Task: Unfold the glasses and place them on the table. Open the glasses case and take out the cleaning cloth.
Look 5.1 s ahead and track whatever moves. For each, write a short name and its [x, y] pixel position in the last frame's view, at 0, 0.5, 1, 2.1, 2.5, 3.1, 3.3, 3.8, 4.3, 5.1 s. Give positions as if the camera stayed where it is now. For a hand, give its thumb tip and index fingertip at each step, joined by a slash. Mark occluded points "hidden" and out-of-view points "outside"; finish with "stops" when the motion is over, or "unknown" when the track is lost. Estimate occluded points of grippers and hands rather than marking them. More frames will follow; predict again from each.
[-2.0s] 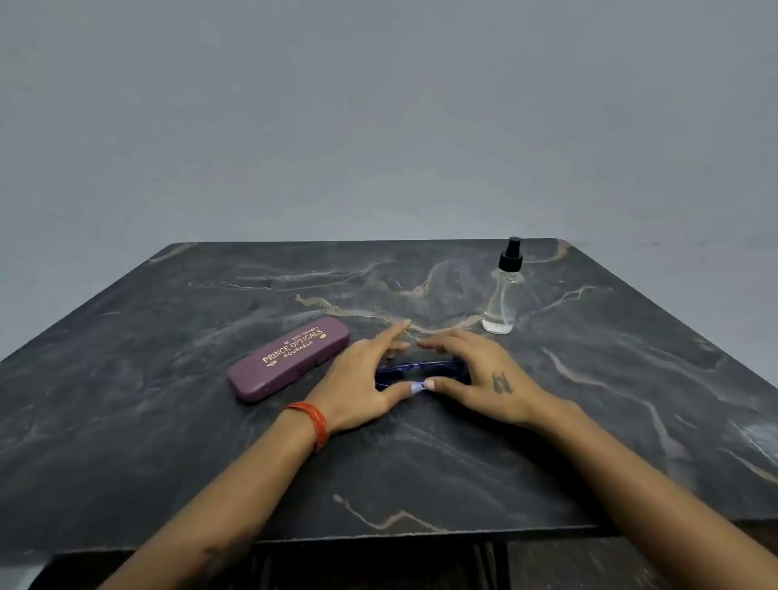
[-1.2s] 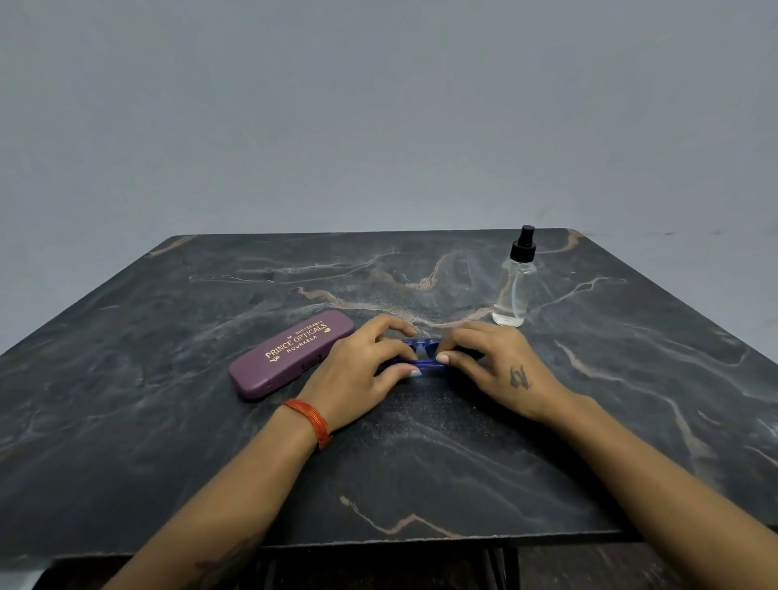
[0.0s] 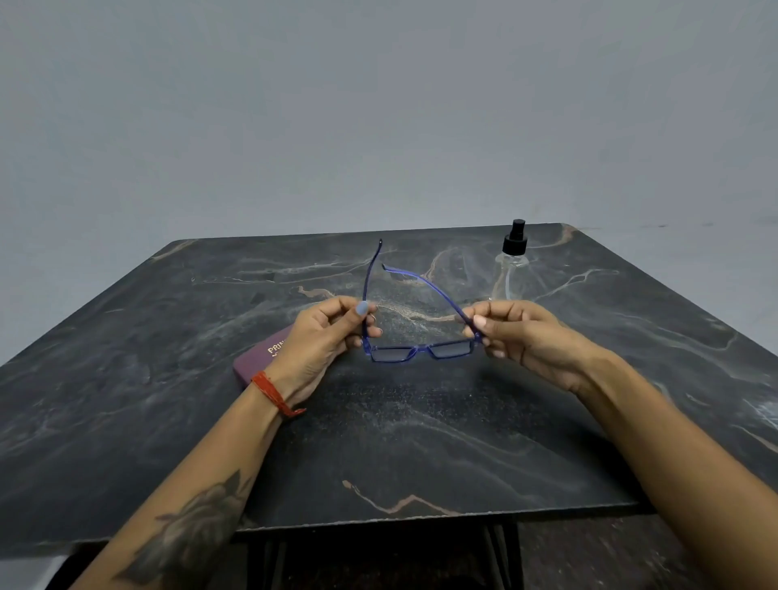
blue-framed glasses: [422, 349] [431, 350] [437, 368] [392, 387] stops
purple glasses case: [263, 358] [263, 358] [263, 358] [263, 358] [264, 356] [248, 358] [245, 358] [244, 357] [244, 345] [249, 343]
left hand: [366, 307]/[374, 309] [380, 330]/[383, 315] [387, 358]/[387, 332] [305, 377]/[277, 298] [281, 375]/[273, 329] [264, 374]/[260, 335] [262, 373]/[259, 334] [271, 376]/[258, 331] [272, 388]/[236, 296] [273, 385]/[230, 293]
right hand: [469, 321]/[457, 321] [471, 332]/[475, 323] [475, 351]/[483, 338] [300, 345]/[290, 297] [307, 358]/[289, 315] [291, 349]/[299, 336] [287, 347]/[294, 332] [289, 349]/[291, 330] [277, 297]/[274, 291] [277, 352]/[265, 352]

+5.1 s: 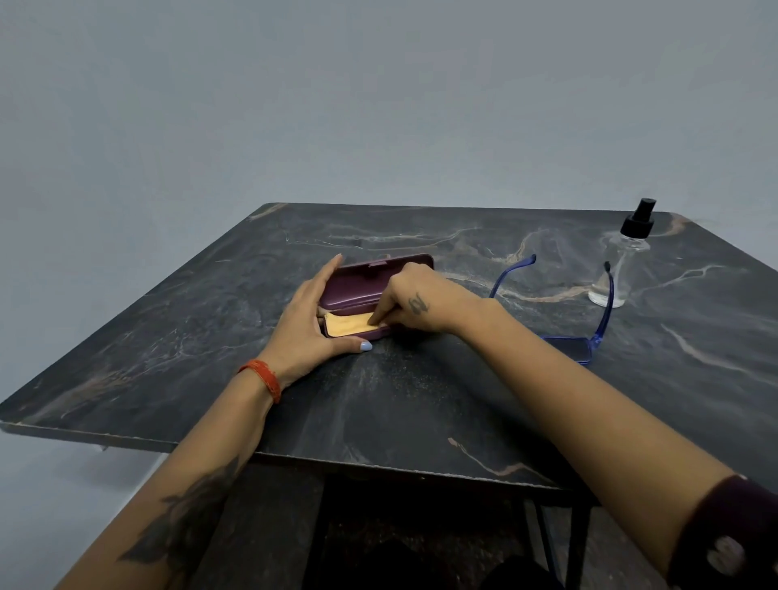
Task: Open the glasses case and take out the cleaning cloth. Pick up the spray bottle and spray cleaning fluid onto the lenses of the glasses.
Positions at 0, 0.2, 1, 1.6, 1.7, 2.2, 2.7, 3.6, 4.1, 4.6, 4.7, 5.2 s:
purple glasses case: [365, 298] [360, 300] [371, 319] [384, 303] [383, 300] [387, 303] [391, 312] [374, 316] stops
yellow cleaning cloth: [354, 324] [353, 324] [374, 285] [467, 313] [445, 322] [429, 379] [429, 381] [478, 379] stops
clear spray bottle with black nozzle: [624, 257] [624, 257] [624, 257] [624, 257] [624, 257] [624, 257] [624, 257] [624, 257] [624, 257] [659, 262] [685, 274] [710, 329]
left hand: [374, 343]/[342, 251] [376, 343]/[341, 252] [376, 342]/[349, 270] [378, 343]/[358, 262] [378, 343]/[358, 263] [377, 340]/[364, 275] [377, 342]/[366, 298] [729, 394]/[728, 330] [659, 281]/[619, 227] [675, 294]/[642, 248] [696, 302]/[662, 255] [613, 368]/[627, 347]
right hand: [377, 313]/[364, 312] [373, 317]/[360, 312] [381, 283]/[370, 287] [468, 303]/[453, 303] [468, 324]/[452, 319] [465, 395]/[447, 384] [462, 393]/[445, 384] [702, 358]/[698, 329] [636, 264]/[662, 233] [652, 275]/[670, 244] [675, 281]/[700, 252] [712, 337]/[733, 306]

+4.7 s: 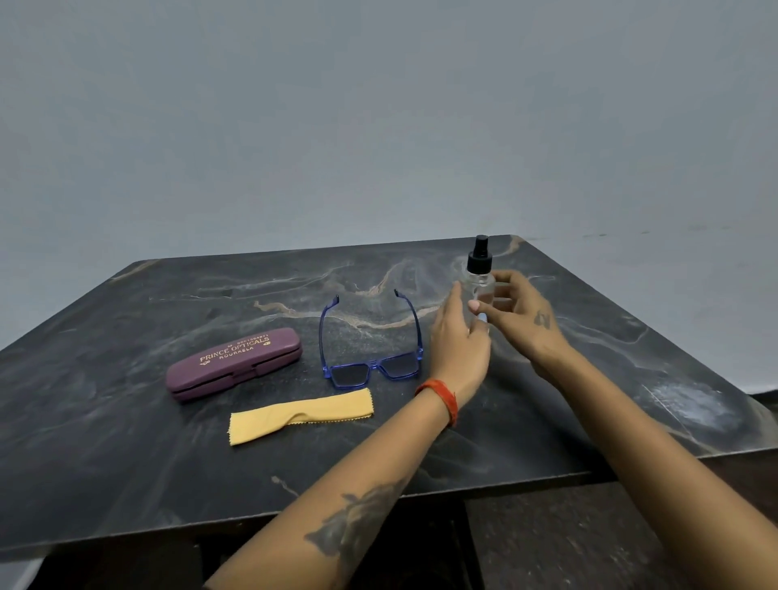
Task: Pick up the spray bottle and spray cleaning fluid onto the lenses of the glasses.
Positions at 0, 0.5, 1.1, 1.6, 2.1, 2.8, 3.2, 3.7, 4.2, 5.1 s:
blue-framed glasses: [374, 366] [374, 366] [374, 367] [357, 310] [357, 305] [360, 296] [362, 295] [362, 294] [360, 291] [356, 290]
clear spray bottle with black nozzle: [479, 290] [474, 337] [436, 355] [435, 333] [412, 323] [399, 336] [385, 333] [387, 332] [422, 319] [429, 320]
left hand: [481, 313]/[458, 277] [401, 381]/[408, 361] [331, 371]/[332, 356] [323, 310]/[320, 299] [324, 312]/[319, 299] [328, 319]/[325, 306] [327, 319]/[326, 306] [325, 318]/[325, 307] [324, 316]/[319, 304] [315, 315]/[313, 301]
right hand: [467, 298]/[482, 271] [464, 342]/[479, 315] [422, 356]/[437, 332] [445, 308]/[405, 321] [407, 282]/[373, 288] [382, 337]/[372, 271] [371, 340]/[353, 281] [375, 339]/[355, 285] [407, 320]/[411, 253] [415, 318]/[418, 262]

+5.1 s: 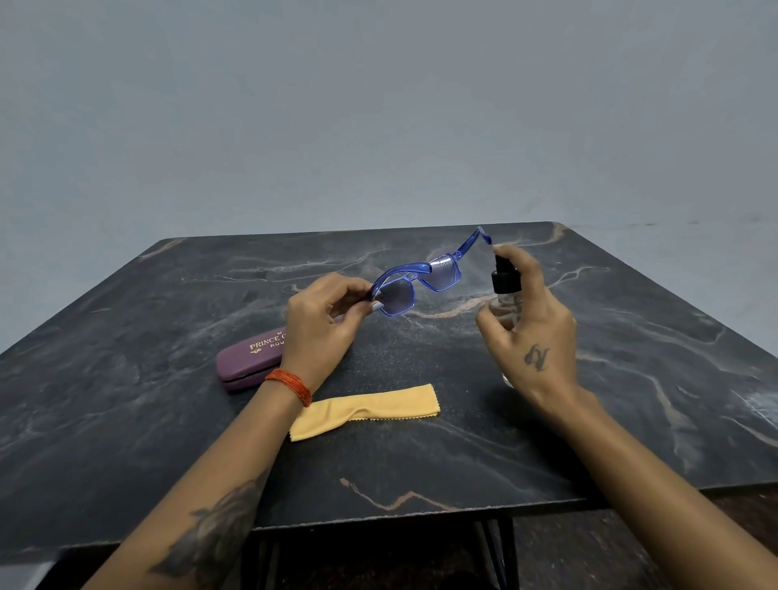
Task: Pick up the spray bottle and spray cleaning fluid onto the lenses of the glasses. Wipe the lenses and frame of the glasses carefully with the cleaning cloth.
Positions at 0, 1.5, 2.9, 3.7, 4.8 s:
yellow cleaning cloth: [365, 409] [365, 409] [383, 398] [384, 372] [404, 349]
clear spray bottle with black nozzle: [506, 313] [550, 295] stops
right hand: [485, 309]/[495, 248] [516, 288]/[562, 259] [352, 392]/[357, 386] [385, 358]/[373, 344] [406, 335]/[403, 307]

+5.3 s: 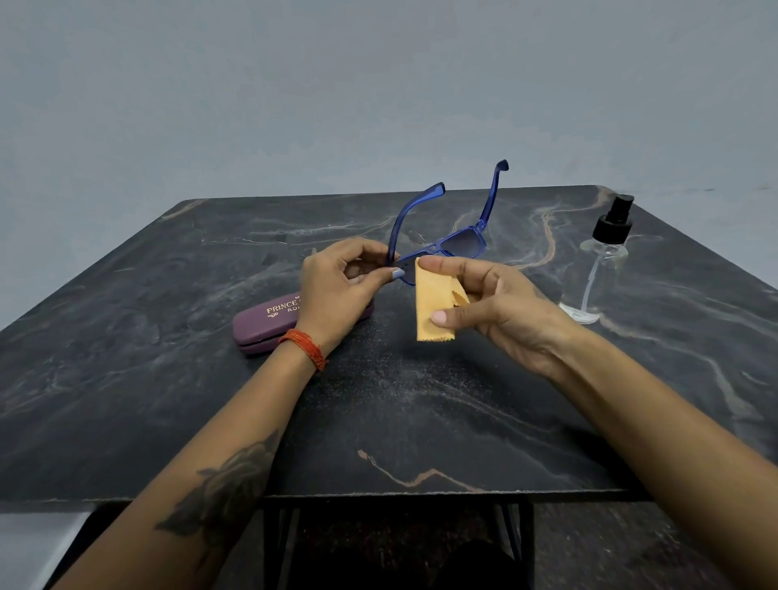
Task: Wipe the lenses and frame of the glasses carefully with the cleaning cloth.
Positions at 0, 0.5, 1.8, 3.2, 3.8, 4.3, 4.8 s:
yellow cleaning cloth: [435, 298] [447, 275] [412, 267] [405, 264] [405, 264] [411, 264] [409, 270]
right hand: [433, 326]/[417, 269] [434, 283]/[431, 254] [424, 279]/[415, 265] [421, 279]/[410, 263] [420, 284]/[410, 256] [412, 272]/[421, 263] [419, 281]/[416, 270]

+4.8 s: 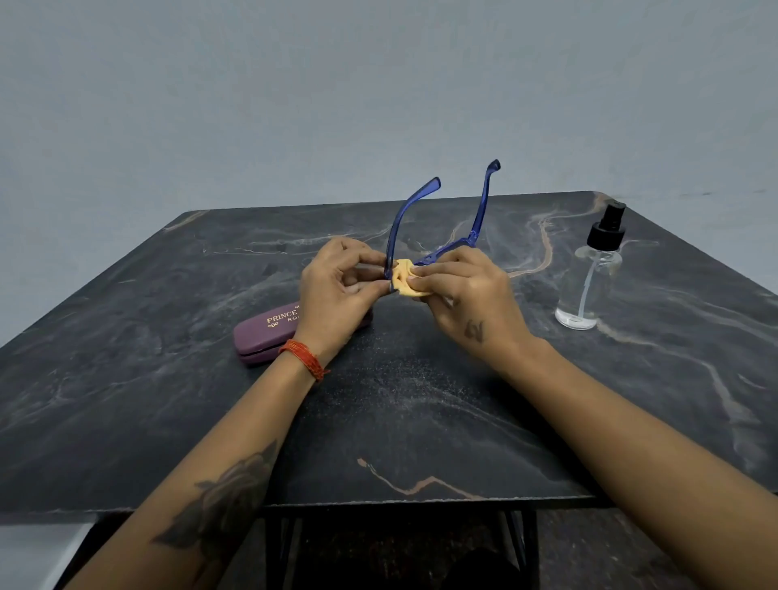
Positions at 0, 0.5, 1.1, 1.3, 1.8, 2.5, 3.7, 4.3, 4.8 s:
blue-framed glasses: [434, 254] [440, 250] [437, 252] [434, 252] [438, 250] [440, 249] [436, 259] [421, 265] [426, 253]
yellow cleaning cloth: [407, 279] [398, 274] [405, 276] [403, 279] [405, 276] [408, 272] [415, 291] [443, 269] [456, 257]
right hand: [417, 289]/[413, 279] [413, 290]/[401, 271] [411, 292]/[412, 268] [412, 289]/[403, 274] [411, 286]/[414, 273] [418, 293]/[420, 269] [411, 301]/[401, 284] [438, 274]/[430, 252] [466, 250]/[445, 243]

